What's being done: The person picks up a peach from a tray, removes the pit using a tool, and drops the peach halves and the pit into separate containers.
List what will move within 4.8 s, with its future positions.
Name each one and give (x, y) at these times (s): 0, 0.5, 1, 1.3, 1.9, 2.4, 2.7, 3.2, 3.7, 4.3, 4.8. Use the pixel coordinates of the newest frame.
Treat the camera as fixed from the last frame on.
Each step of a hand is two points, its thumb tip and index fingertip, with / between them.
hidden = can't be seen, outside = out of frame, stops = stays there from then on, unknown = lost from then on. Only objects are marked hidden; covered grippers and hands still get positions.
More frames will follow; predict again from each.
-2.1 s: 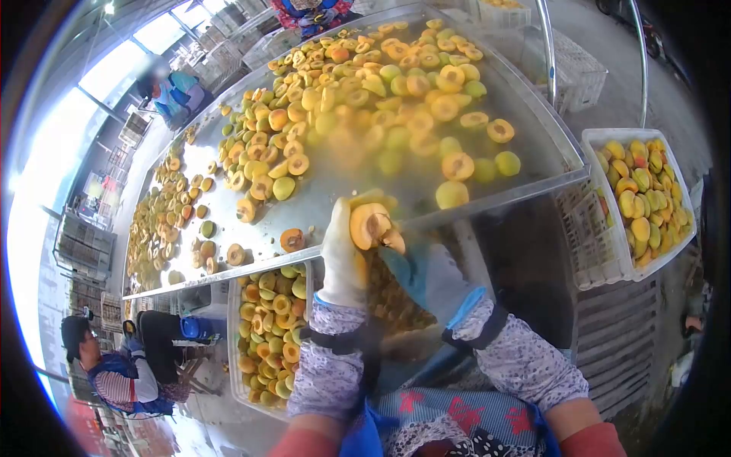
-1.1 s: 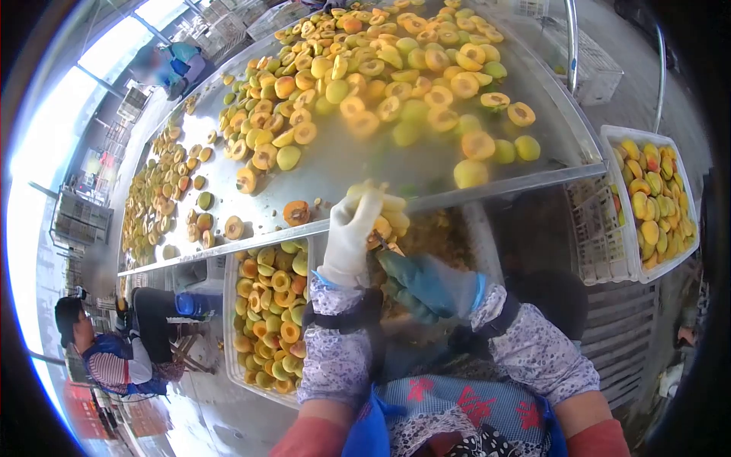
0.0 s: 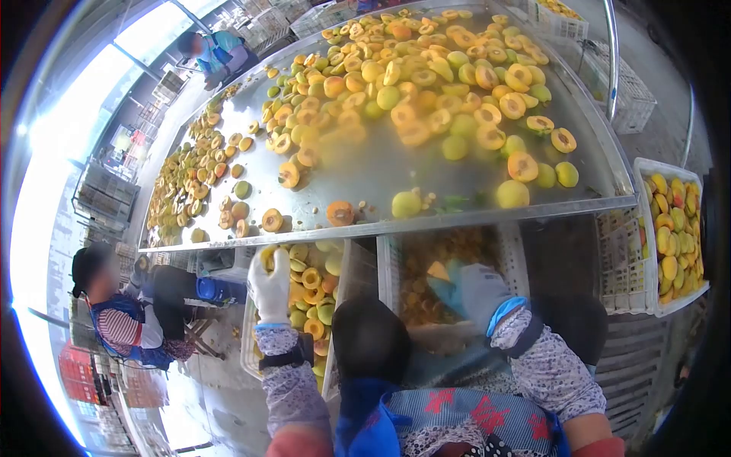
pitting tool: (437, 272) (429, 255) (435, 230) (443, 238) (442, 247) (432, 265) (436, 261) (448, 259) (443, 271) (423, 262) (408, 240)
handful of yellow peach halves: hidden hidden (414, 204) (433, 216) (436, 222) (431, 244) (429, 246) (405, 234) (291, 306) hidden hidden
left hand: (280, 245)/(281, 246) (361, 162)/(345, 145) (392, 176)/(418, 175) (411, 191)/(435, 189) (424, 203)/(441, 201) (431, 214)/(443, 244) (411, 210)/(434, 234) (373, 204)/(394, 211) (304, 317)/(291, 306) (294, 172)/(280, 161) (352, 192)/(358, 178)
right hand: (440, 282)/(452, 276) (427, 268)/(440, 260) (429, 244)/(435, 234) (436, 251)/(441, 241) (432, 257)/(437, 252) (432, 271)/(426, 302) (443, 266)/(449, 297) (450, 288)/(453, 269) (438, 282)/(453, 273) (422, 276)/(437, 267) (402, 254)/(410, 241)

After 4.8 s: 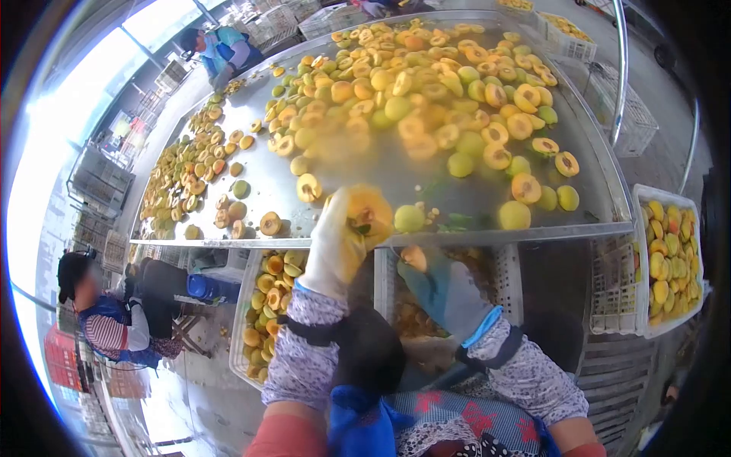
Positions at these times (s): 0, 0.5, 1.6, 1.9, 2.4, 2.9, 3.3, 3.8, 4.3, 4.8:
pitting tool: (413, 257) (422, 258) (439, 284) (448, 286) (427, 289) (415, 272) (425, 254) (426, 259) (423, 270) (424, 273)
handful of yellow peach halves: (367, 216) (412, 241) (365, 241) (257, 319) hidden hidden hidden hidden hidden hidden
handful of yellow peach halves: (308, 187) (308, 187) (308, 187) (308, 187) (308, 187) (328, 185) (405, 227) (416, 243) (413, 251) (414, 253)
left hand: (362, 205)/(367, 191) (417, 234)/(415, 217) (329, 225)/(353, 221) (266, 318)/(264, 309) (264, 284)/(242, 268) (336, 183)/(331, 171) (376, 208)/(403, 195) (408, 223)/(422, 216) (380, 226)/(420, 222) (398, 221)/(425, 227)
right hand: (407, 270)/(415, 258) (420, 274)/(427, 263) (436, 304)/(444, 289) (444, 298)/(453, 288) (422, 299)/(438, 291) (414, 288)/(426, 277) (415, 269)/(420, 258) (422, 275)/(435, 267) (411, 282)/(416, 282) (413, 283)/(412, 289)

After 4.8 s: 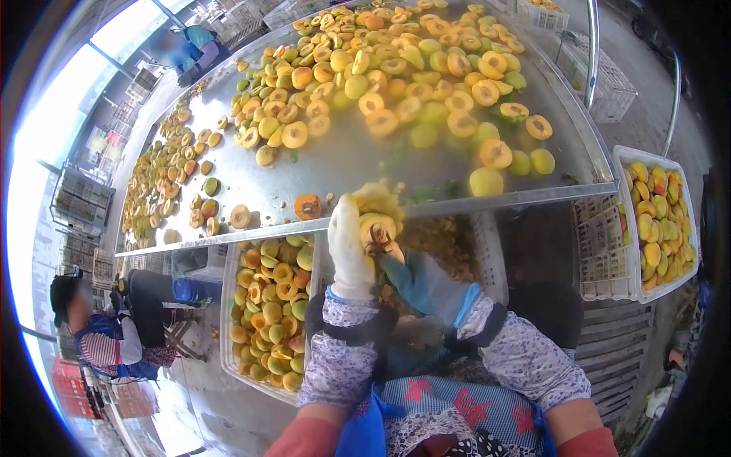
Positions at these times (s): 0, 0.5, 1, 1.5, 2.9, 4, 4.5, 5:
pitting tool: (391, 249) (391, 261) (410, 261) (413, 268) (431, 210) (397, 247) stops
handful of yellow peach halves: hidden hidden hidden hidden (373, 202) (385, 225) (384, 232) (389, 227)
left hand: (352, 196)/(385, 200) (369, 193)/(396, 211) (313, 199)/(348, 192) (256, 331)/(246, 324) (383, 220)/(378, 159) (390, 209)/(391, 196) (389, 208)/(395, 200) (365, 203)/(390, 194)
right hand: (378, 260)/(381, 267) (383, 269)/(386, 293) (399, 279)/(406, 270) (412, 278)/(428, 270) (409, 224)/(407, 215) (383, 255)/(386, 260) (389, 260)/(395, 260) (386, 270)/(387, 287)

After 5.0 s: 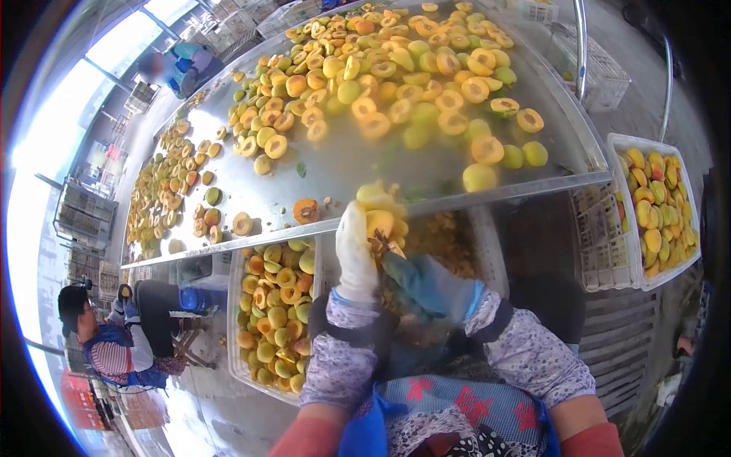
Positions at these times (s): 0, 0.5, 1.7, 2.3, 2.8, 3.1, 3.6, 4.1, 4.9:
pitting tool: (392, 248) (390, 263) (405, 255) (417, 241) (423, 233) (426, 239) (462, 187) (389, 237) (384, 247)
handful of yellow peach halves: (383, 226) (383, 248) hidden hidden hidden hidden hidden hidden hidden
handful of yellow peach halves: hidden hidden hidden hidden hidden hidden (400, 129) (365, 228) (371, 231)
cluster of peach halves: hidden hidden (385, 117) (385, 117) (409, 135) (395, 174) (380, 166) stops
left hand: (358, 204)/(382, 194) (367, 215)/(397, 236) (257, 257)/(240, 245) (350, 127)/(335, 108) (425, 119)/(416, 102) (410, 152)/(406, 126) (423, 125)/(415, 106) (364, 215)/(357, 188) (373, 222)/(362, 205)
right hand: (381, 268)/(384, 284) (395, 274)/(398, 296) (405, 268)/(419, 260) (420, 253)/(432, 251) (425, 249)/(439, 243) (431, 257)/(437, 242) (448, 206)/(462, 204) (387, 254)/(400, 247) (368, 255)/(374, 271)

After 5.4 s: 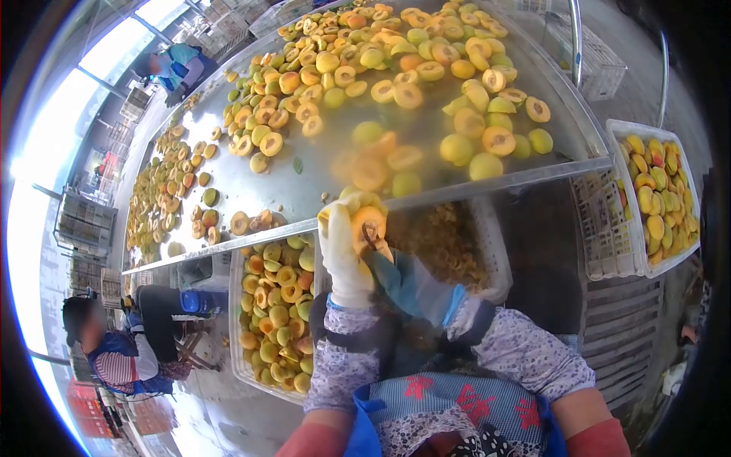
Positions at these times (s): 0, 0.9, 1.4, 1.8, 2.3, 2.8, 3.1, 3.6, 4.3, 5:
pitting tool: (380, 246) (379, 264) (383, 265) (407, 243) (395, 248) (424, 255) (412, 234) (421, 237) (388, 243) (383, 245)
handful of yellow peach halves: (368, 227) (385, 236) (375, 242) (367, 247) (353, 221) (227, 353) hidden hidden hidden hidden
handful of yellow peach halves: hidden hidden hidden hidden hidden hidden hidden hidden (326, 204) (364, 233)
left hand: (376, 222)/(363, 201) (370, 206)/(391, 222) (350, 212)/(375, 221) (330, 212)/(360, 216) (313, 203)/(337, 197) (229, 343)/(227, 346) (246, 341)/(234, 342) (347, 156)/(331, 140) (341, 197)/(330, 194) (333, 213)/(361, 202)
right hand: (364, 265)/(367, 258) (380, 262)/(395, 294) (391, 263)/(398, 297) (409, 272)/(406, 269) (407, 278)/(405, 278) (423, 269)/(440, 261) (412, 247)/(425, 239) (424, 253)/(434, 240) (386, 264)/(392, 279) (374, 258)/(386, 254)

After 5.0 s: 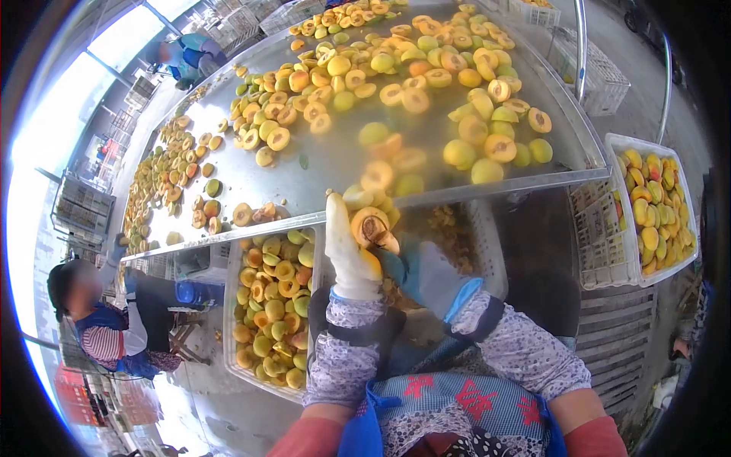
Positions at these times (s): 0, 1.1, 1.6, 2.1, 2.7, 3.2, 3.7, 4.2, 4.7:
pitting tool: (386, 240) (387, 241) (387, 244) (389, 235) (386, 241) (386, 244) (375, 243) (386, 258) (423, 251)
handful of yellow peach halves: (370, 225) (373, 224) (375, 225) (368, 218) (373, 221) (373, 224) (377, 226) (385, 229) (252, 271)
left hand: (342, 204)/(369, 196) (363, 211)/(363, 189) (379, 206)/(374, 190) (344, 197)/(370, 183) (375, 210)/(359, 183) (369, 202)/(370, 184) (350, 201)/(374, 192) (354, 201)/(380, 199) (251, 260)/(245, 254)
right hand: (378, 252)/(388, 250) (378, 246)/(387, 251) (376, 248)/(378, 267) (379, 246)/(387, 246) (375, 250)/(377, 272) (374, 249)/(383, 278) (377, 259)/(385, 293) (388, 263)/(399, 292) (418, 265)/(430, 256)

